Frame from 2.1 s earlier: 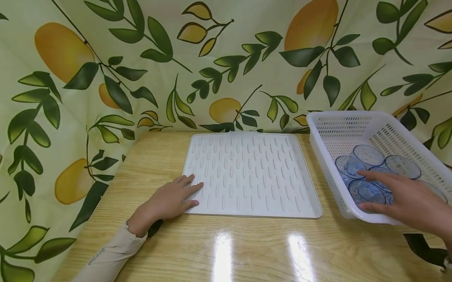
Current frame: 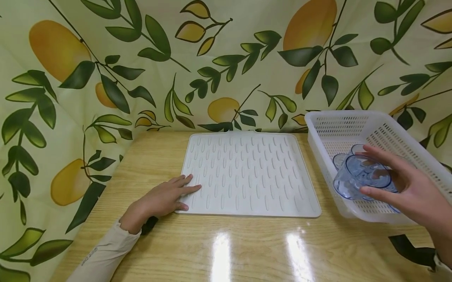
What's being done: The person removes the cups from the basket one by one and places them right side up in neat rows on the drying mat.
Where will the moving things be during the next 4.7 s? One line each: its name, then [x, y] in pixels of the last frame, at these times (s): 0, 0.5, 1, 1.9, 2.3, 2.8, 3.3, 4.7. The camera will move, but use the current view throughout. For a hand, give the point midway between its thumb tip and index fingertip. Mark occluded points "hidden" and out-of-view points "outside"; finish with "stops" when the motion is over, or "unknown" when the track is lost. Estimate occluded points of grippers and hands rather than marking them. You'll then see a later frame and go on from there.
clear blue cup: [360, 177] [360, 176] [359, 176] [324, 175] [295, 174] [273, 169] [243, 161] [217, 146]
right hand: [367, 169] [364, 170] [363, 171] [322, 172] [292, 171] [268, 166] [240, 159] [216, 141]

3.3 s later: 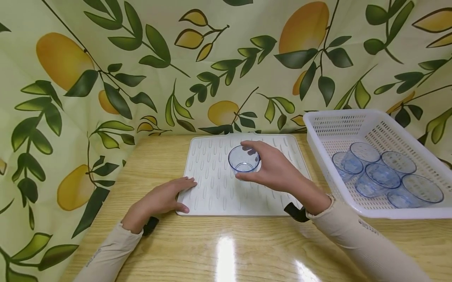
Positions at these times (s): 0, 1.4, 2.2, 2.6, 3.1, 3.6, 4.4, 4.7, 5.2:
clear blue cup: [244, 161] [218, 148] [211, 147] stops
right hand: [240, 160] [217, 144] [210, 143] [211, 143] [213, 141] [225, 148] [254, 161] [268, 164] [298, 165]

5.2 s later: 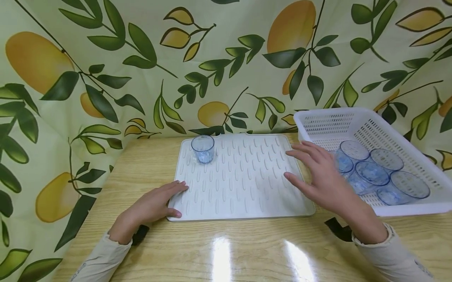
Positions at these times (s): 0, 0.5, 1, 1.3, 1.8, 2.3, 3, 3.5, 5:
right hand: [290, 165] [332, 163] [339, 166] [336, 166] [337, 166] [338, 168] [338, 172] [342, 160] [345, 162]

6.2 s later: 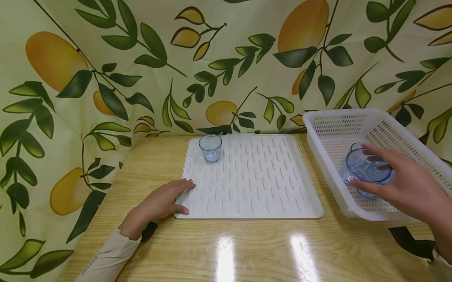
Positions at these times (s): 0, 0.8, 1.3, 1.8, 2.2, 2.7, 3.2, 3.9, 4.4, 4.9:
clear blue cup: [364, 169] [335, 169] [301, 170] [293, 171] [275, 165] [257, 157] [249, 150] [242, 148] stops
right hand: [362, 165] [331, 166] [298, 167] [288, 170] [271, 164] [254, 153] [247, 146] [241, 145] [240, 143] [250, 147]

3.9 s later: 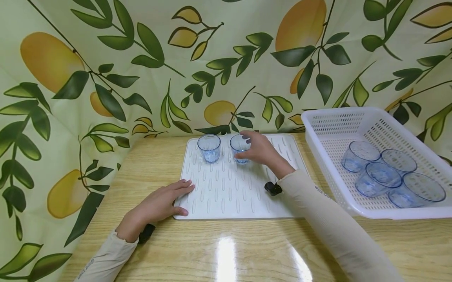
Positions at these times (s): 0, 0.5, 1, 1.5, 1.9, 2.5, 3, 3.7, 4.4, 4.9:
right hand: [239, 145] [239, 142] [249, 147] [270, 166] [297, 165] [345, 167] [378, 172] [379, 176] [369, 180] [367, 179]

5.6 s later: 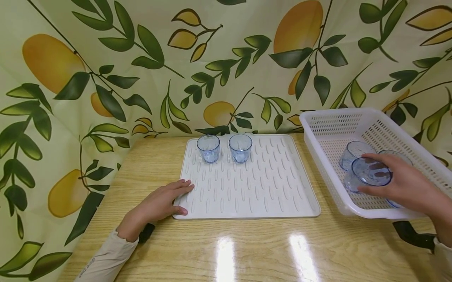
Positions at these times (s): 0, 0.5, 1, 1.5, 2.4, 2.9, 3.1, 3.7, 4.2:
clear blue cup: [367, 175] [369, 173] [369, 174] [371, 173] [375, 171] [374, 170] [372, 170] [346, 171] [328, 174]
right hand: [366, 175] [365, 172] [365, 174] [368, 170] [373, 165] [371, 163] [368, 163] [342, 166] [324, 170]

